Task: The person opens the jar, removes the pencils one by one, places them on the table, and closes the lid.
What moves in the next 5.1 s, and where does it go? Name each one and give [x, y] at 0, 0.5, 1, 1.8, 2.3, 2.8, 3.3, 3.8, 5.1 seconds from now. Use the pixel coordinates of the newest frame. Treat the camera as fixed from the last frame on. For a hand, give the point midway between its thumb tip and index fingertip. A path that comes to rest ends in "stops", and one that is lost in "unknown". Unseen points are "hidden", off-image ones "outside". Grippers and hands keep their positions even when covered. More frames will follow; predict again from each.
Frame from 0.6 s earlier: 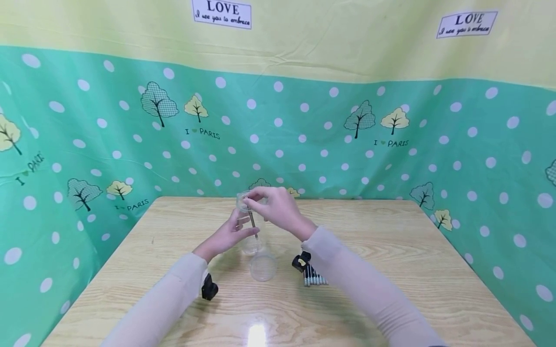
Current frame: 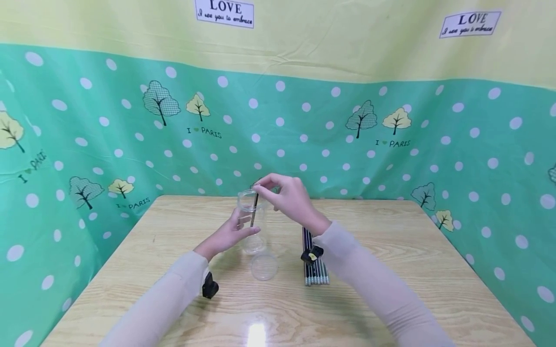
black pencil: [255, 209] [257, 204] [264, 195] [280, 181] [285, 179] [304, 188] [312, 195] [320, 205] [330, 244]
right hand: [251, 189] [262, 182] [275, 172] [295, 161] [302, 157] [314, 156] [318, 161] [324, 166] [325, 210]

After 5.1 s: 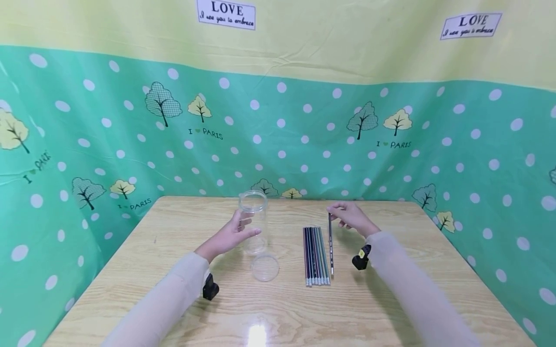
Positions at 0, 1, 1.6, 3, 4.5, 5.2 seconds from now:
right hand: [326, 210] [324, 228] [320, 230] [319, 224] [273, 252] [258, 269]

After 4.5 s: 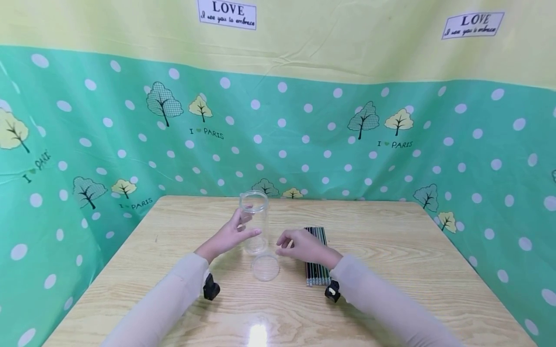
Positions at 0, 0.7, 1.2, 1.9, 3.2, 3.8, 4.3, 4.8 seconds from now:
clear round plastic lid: [266, 267] [265, 266] [265, 266] [272, 256] [276, 227] [269, 214] [263, 204] [258, 199]
right hand: [273, 252] [258, 269] [259, 270] [266, 259] [268, 229] [262, 215] [256, 206] [252, 200]

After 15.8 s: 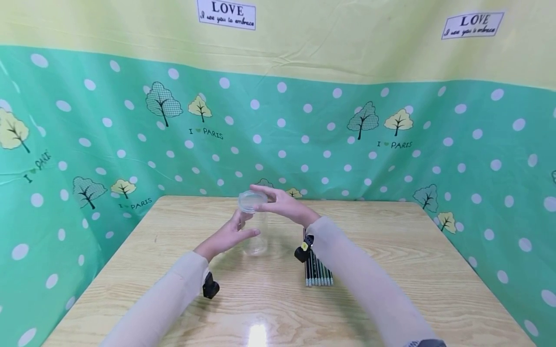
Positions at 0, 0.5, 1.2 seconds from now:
right hand: [247, 197] [248, 198] [261, 200]

